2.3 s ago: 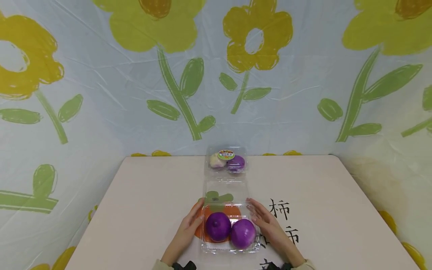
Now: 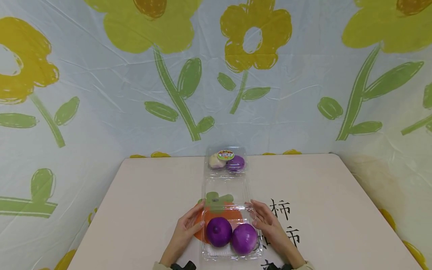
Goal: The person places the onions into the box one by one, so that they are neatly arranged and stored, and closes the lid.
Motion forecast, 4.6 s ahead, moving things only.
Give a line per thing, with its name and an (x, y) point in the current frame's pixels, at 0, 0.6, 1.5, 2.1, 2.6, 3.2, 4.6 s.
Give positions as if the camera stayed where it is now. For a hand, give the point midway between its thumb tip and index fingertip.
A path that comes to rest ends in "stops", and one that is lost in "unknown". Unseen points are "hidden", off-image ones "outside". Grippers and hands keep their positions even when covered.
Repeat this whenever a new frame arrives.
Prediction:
left hand: (204, 215) (204, 216) (203, 224) (201, 245) (207, 263) (210, 262) (195, 246)
right hand: (254, 213) (254, 213) (258, 217) (261, 230) (264, 248) (263, 255) (274, 240)

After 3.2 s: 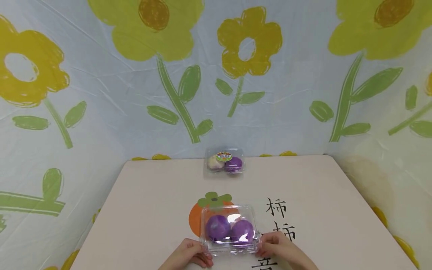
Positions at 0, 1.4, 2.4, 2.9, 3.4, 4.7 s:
clear plastic box with two purple onions: (230, 230) (229, 229) (229, 229) (230, 221) (229, 209) (227, 194)
left hand: (209, 256) (195, 241) (209, 232) (210, 224) (209, 213) (209, 195)
right hand: (259, 249) (270, 234) (254, 234) (253, 225) (251, 212) (247, 195)

